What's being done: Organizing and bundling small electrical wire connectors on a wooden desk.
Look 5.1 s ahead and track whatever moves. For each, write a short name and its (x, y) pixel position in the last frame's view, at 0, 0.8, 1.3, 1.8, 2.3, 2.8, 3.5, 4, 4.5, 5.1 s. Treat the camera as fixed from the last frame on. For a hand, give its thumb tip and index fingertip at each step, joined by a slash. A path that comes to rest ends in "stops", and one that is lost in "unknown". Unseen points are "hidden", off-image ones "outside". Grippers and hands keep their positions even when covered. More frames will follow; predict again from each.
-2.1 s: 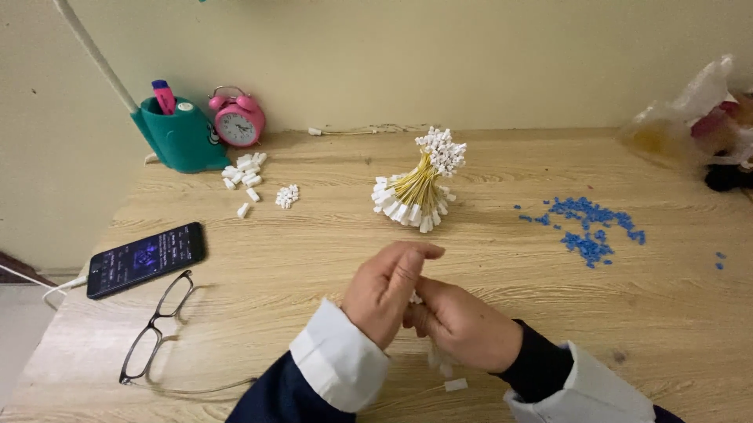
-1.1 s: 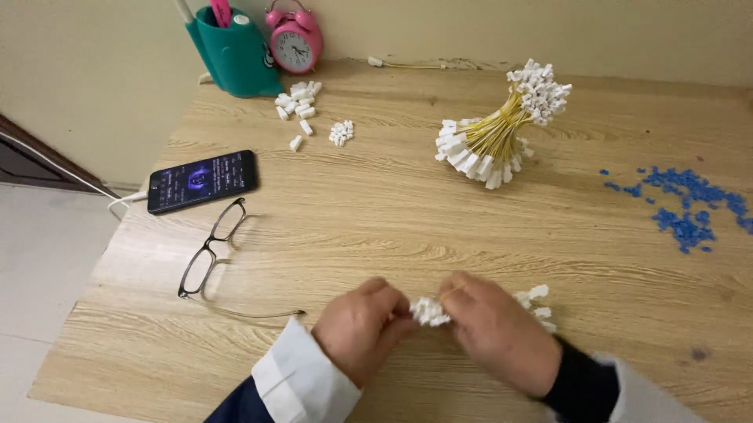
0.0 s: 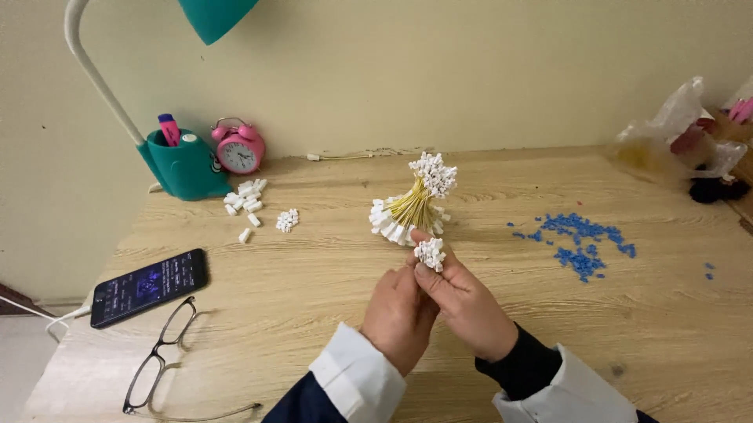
small bundle of yellow wires with white connectors: (426, 268) (421, 281) (421, 283) (434, 271) (415, 264) (441, 301) (388, 272) (417, 283) (389, 287) (383, 287)
thin yellow rubber band: hidden (448, 262) (459, 243) (472, 232) (513, 216) (473, 266) (388, 263) (491, 276) (394, 259) (430, 287)
left hand: (438, 295)/(432, 261) (428, 281)/(435, 288) (443, 287)/(427, 282) (433, 280)/(432, 295) (419, 268)/(426, 280) (439, 277)/(457, 283) (386, 249)/(404, 265) (424, 279)/(430, 264) (391, 258)/(404, 268) (414, 287)/(413, 286)
right hand: (419, 268)/(408, 235) (432, 294)/(406, 268) (425, 283)/(412, 240) (437, 264)/(433, 255) (490, 252)/(470, 205) (448, 276)/(430, 234) (433, 325)/(431, 328) (502, 243)/(458, 231) (432, 309)/(461, 269) (422, 305)/(436, 288)

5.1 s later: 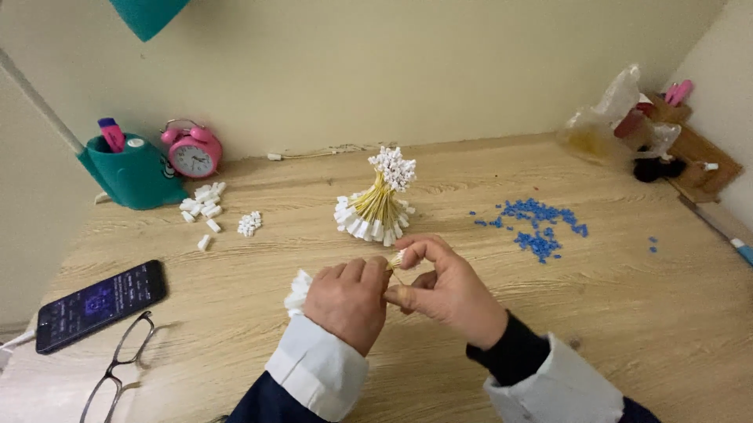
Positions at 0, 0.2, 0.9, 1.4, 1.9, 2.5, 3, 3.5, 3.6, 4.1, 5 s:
small bundle of yellow wires with white connectors: (351, 280) (354, 269) (371, 285) (410, 304) (456, 270) (437, 238) (435, 220) (453, 230) (455, 231) hidden hidden
large bundle of yellow wires with white connectors: (378, 199) (378, 199) (378, 199) (378, 199) (378, 199) (384, 201) (412, 207) (432, 223) (436, 226) (443, 233) (405, 220)
thin yellow rubber band: (397, 276) (360, 252) hidden hidden hidden hidden hidden hidden hidden hidden hidden
clear plastic bag of rubber bands: (602, 122) (602, 122) (602, 122) (602, 122) (602, 122) (602, 122) (602, 122) (602, 122) (602, 122) (602, 122) (637, 121)
left hand: (381, 277)/(380, 277) (362, 254)/(377, 260) (383, 285)/(390, 272) (412, 277)/(425, 264) (430, 279)/(431, 269) (390, 203)/(366, 161) (434, 195)/(414, 208) (455, 211)/(445, 212) (467, 224)/(444, 219) (445, 231)/(443, 221) (394, 220)/(386, 231)
right hand: (389, 295)/(402, 277) (394, 288)/(423, 240) (388, 286)/(402, 275) (412, 262)/(405, 234) (465, 247)/(458, 236) (444, 202)/(440, 198) (433, 172)/(436, 156) (447, 176)/(442, 168) (450, 177)/(446, 166) (495, 203)/(513, 168) (578, 138)/(564, 130)

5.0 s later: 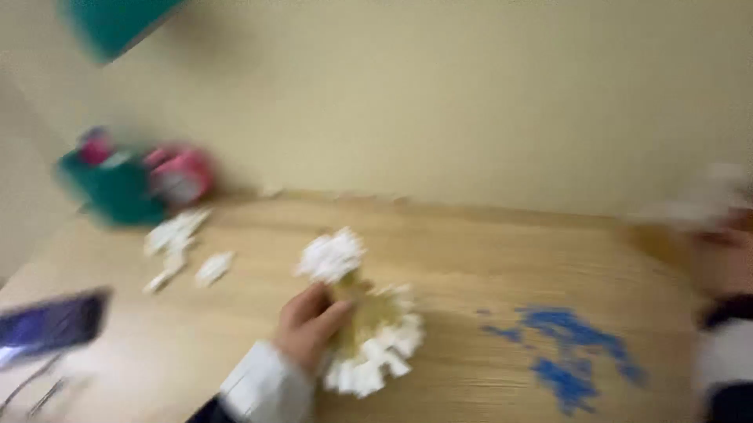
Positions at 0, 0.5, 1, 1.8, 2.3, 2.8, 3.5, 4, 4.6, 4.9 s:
large bundle of yellow wires with white connectors: (356, 311) (326, 320) (343, 323) (395, 369) outside outside outside outside outside outside
thin yellow rubber band: hidden hidden hidden hidden hidden (495, 395) (468, 384) (483, 386) (469, 407) outside
clear plastic bag of rubber bands: (688, 217) (667, 225) (647, 232) (678, 238) (703, 268) stops
left hand: (345, 306)/(330, 320) (325, 310)/(333, 288) (340, 319)/(347, 309) (381, 362)/(398, 327) outside/(454, 390) outside/(439, 377) outside/(459, 402) outside outside outside

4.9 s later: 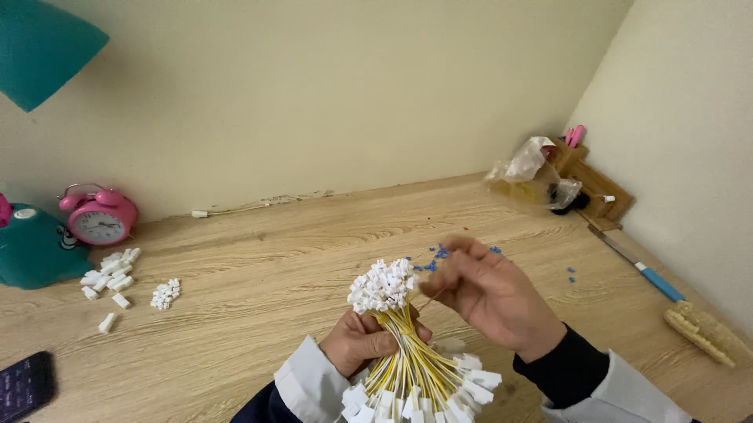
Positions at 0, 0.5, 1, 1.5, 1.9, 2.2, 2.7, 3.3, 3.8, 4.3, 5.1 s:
large bundle of yellow wires with white connectors: (404, 343) (421, 365) (415, 366) (415, 371) (442, 391) (431, 382) (426, 380) (401, 334) (389, 328) (415, 336) (393, 334)
left hand: (396, 344)/(416, 315) (428, 366)/(407, 355) (420, 364)/(416, 350) (410, 374)/(429, 348) (443, 421)/(466, 393) (437, 389)/(416, 355) (439, 366)/(412, 347) (403, 321)/(376, 304) (390, 318)/(388, 286) (428, 338)/(423, 311) (414, 343)/(424, 322)
right hand: (448, 270)/(437, 251) (447, 310)/(414, 272) (470, 286)/(449, 266) (457, 292)/(428, 249) (450, 290)/(402, 294) (491, 293)/(436, 280) (456, 394)/(403, 314) (488, 325)/(473, 330) (527, 408)/(511, 415) (489, 314)/(441, 283) (426, 354)/(423, 311)

